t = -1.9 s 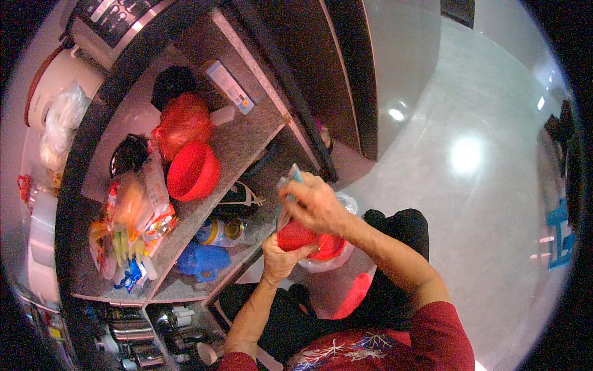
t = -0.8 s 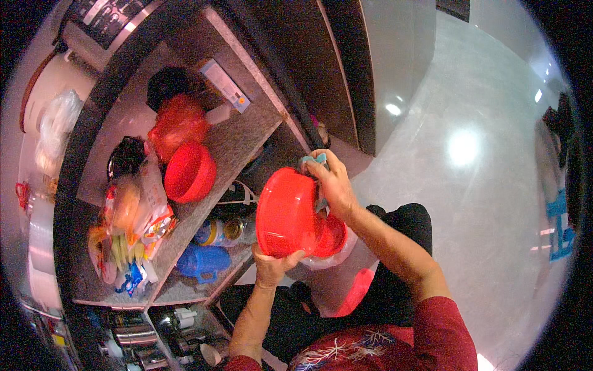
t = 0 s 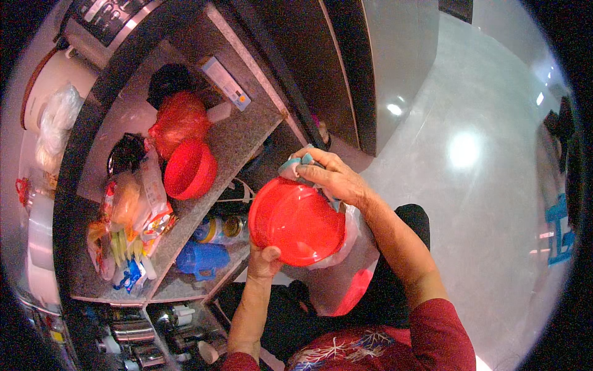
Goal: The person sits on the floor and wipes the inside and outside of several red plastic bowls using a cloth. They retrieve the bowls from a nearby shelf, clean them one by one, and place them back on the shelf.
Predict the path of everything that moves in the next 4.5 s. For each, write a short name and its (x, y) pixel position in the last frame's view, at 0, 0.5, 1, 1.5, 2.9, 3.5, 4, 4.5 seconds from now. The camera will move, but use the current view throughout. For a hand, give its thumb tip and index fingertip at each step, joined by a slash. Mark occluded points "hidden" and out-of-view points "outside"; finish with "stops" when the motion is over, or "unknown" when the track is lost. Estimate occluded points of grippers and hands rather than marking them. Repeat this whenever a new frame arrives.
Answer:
red plastic bowl: (296, 222) (268, 189) (289, 209) (288, 196) (299, 198) (308, 204) (302, 211) (302, 210)
teal and white cloth: (296, 168) (272, 215) (298, 167) (272, 229) (288, 231) (290, 224) (314, 199) (302, 192)
left hand: (278, 251)/(270, 210) (245, 212)/(263, 196) (265, 213)/(282, 194) (239, 213)/(271, 210) (271, 214)/(280, 202) (275, 218)/(277, 202) stops
right hand: (299, 170)/(294, 165) (280, 229)/(268, 213) (298, 182)/(295, 165) (284, 254)/(272, 248) (298, 236)/(291, 223) (301, 245)/(285, 225) (317, 211)/(318, 202) (308, 214)/(301, 194)

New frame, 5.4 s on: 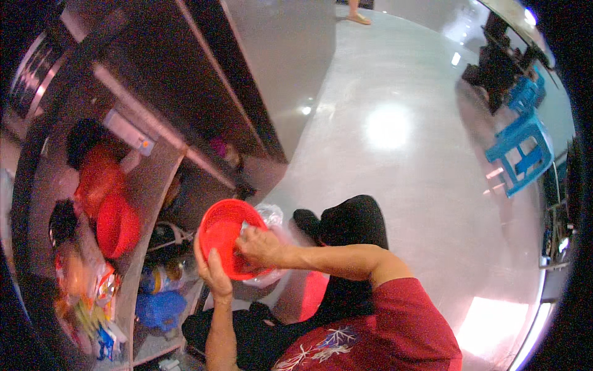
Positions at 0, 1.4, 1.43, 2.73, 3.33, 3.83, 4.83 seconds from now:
red plastic bowl: (232, 238) (238, 242) (236, 242) (247, 246) (221, 274) (237, 284) (199, 251)
teal and white cloth: (245, 232) (243, 219) (243, 220) (195, 230) (242, 221) (187, 261) (220, 245)
left hand: (212, 251)/(199, 232) (214, 242)/(213, 228) (214, 239)/(213, 226) (211, 259)/(205, 238) (213, 279)/(191, 253) (207, 283)/(195, 259) (174, 261)/(168, 245)
right hand: (247, 252)/(243, 242) (254, 243)/(247, 232) (256, 246)/(249, 235) (215, 252)/(196, 243) (235, 227)/(231, 210) (200, 268)/(190, 263) (225, 266)/(206, 252)

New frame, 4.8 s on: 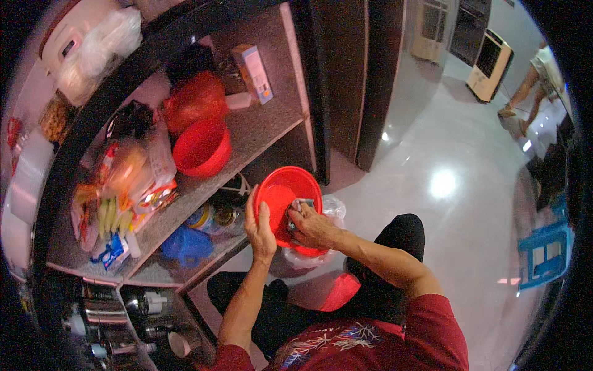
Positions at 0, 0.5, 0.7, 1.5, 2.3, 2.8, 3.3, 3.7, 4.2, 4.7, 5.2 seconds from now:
red plastic bowl: (288, 206) (281, 207) (288, 202) (283, 205) (301, 223) (300, 220) (299, 224) (283, 209) (288, 214) (292, 215) (305, 212)
teal and white cloth: (298, 211) (299, 202) (276, 219) (272, 228) (304, 193) (311, 193) (300, 191) (288, 224) (292, 211) (285, 219) (284, 230)
left hand: (261, 205)/(257, 190) (254, 212)/(253, 198) (255, 211)/(255, 198) (245, 211)/(250, 197) (273, 222)/(270, 205) (283, 224)/(272, 199) (277, 228)/(272, 201) (258, 214)/(252, 199) (262, 217)/(261, 203) (267, 213)/(265, 199) (275, 211)/(272, 196)
right hand: (293, 232)/(283, 212) (290, 222)/(289, 205) (276, 239)/(269, 217) (281, 244)/(267, 229) (301, 196)/(308, 177) (304, 199)/(315, 183) (299, 191)/(294, 174) (294, 234)/(283, 214) (296, 220)/(295, 206) (296, 232)/(288, 217) (286, 249)/(274, 232)

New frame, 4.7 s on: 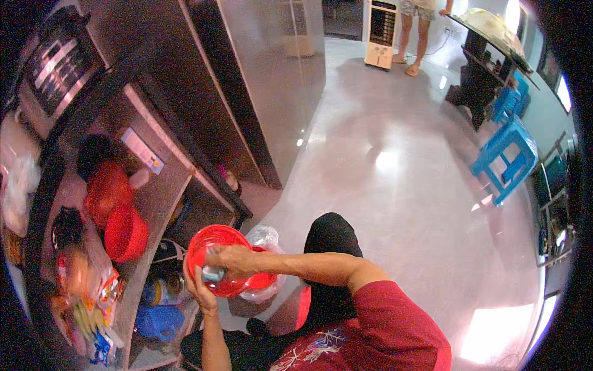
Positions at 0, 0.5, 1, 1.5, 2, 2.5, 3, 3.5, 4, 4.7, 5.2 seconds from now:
red plastic bowl: (219, 260) (228, 253) (222, 251) (241, 252) (229, 252) (225, 253) (247, 252) (219, 253) (238, 263) (248, 278) (245, 259)
teal and white cloth: (213, 266) (217, 275) (232, 269) (218, 251) (233, 275) (228, 256) (220, 240) (232, 276) (225, 260) (225, 259) (224, 250)
left hand: (196, 267)/(191, 255) (199, 263)/(194, 250) (204, 260)/(192, 246) (208, 262)/(207, 248) (202, 259)/(198, 248) (199, 265)/(195, 254) (213, 267)/(212, 249) (194, 265)/(189, 254) (212, 271)/(208, 261) (219, 277)/(224, 268) (215, 269)/(218, 255)
right hand: (227, 273)/(214, 264) (227, 291)/(209, 280) (238, 272)/(234, 266) (228, 265)/(213, 247) (248, 284)/(234, 280) (234, 265)/(227, 256) (222, 257)/(215, 245) (247, 289)/(239, 283) (242, 278)/(227, 268) (241, 270)/(226, 262) (232, 258)/(226, 248)

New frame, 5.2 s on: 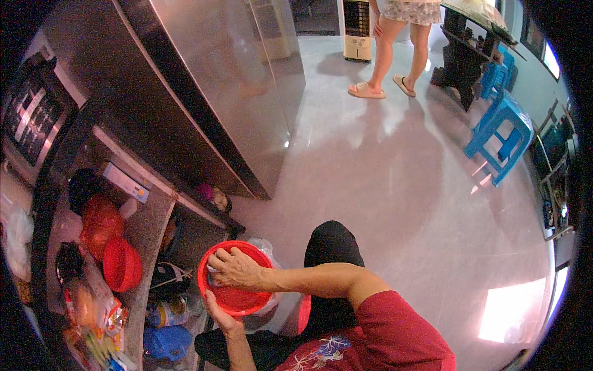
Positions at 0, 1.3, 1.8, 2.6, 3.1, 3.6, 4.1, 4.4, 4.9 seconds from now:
red plastic bowl: (235, 278) (235, 276) (216, 274) (245, 279) (234, 282) (242, 297) (216, 277) (225, 273) (227, 264)
teal and white cloth: (212, 273) (209, 265) (226, 296) (200, 283) (222, 239) (212, 275) (210, 244) (215, 259) (205, 278)
left hand: (206, 292)/(209, 278) (202, 294)/(204, 278) (186, 290)/(191, 276) (214, 289)/(208, 279) (213, 297)/(196, 280) (225, 299)/(217, 284) (202, 295)/(201, 282) (205, 290)/(204, 279) (200, 292)/(204, 276)
right hand: (221, 279)/(214, 270) (218, 279)/(210, 267) (236, 307)/(226, 305) (214, 294)/(199, 291) (226, 250)/(218, 238) (220, 283)/(211, 278) (218, 255)/(205, 247) (223, 268)/(215, 258) (213, 294)/(197, 281)

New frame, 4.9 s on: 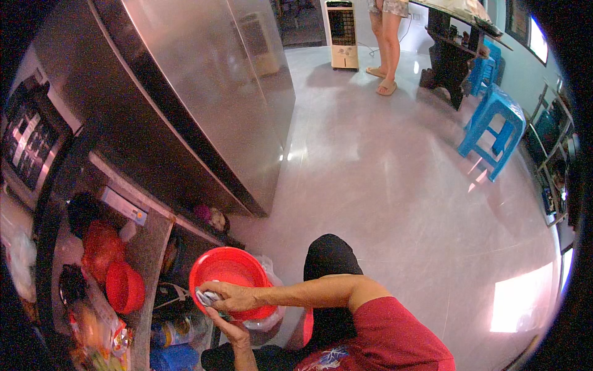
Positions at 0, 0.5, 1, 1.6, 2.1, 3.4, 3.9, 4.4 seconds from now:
red plastic bowl: (229, 282) (219, 286) (220, 290) (235, 288) (242, 290) (258, 303) (256, 300) (255, 298)
teal and white cloth: (208, 297) (226, 312) (223, 283) (235, 305) (258, 314) (242, 267) (262, 233) (302, 157)
left hand: (203, 310)/(206, 295) (193, 310)/(201, 293) (200, 310)/(203, 298) (213, 305)/(215, 295) (222, 312)/(224, 304) (252, 315)/(245, 314) (255, 314)/(246, 311) (255, 312)/(241, 308)
right hand: (216, 311)/(200, 299) (244, 320)/(226, 320) (230, 293)/(223, 286) (249, 316)/(241, 313) (240, 321)/(233, 316) (238, 266)/(233, 252) (255, 215)/(257, 181) (303, 145)/(336, 128)

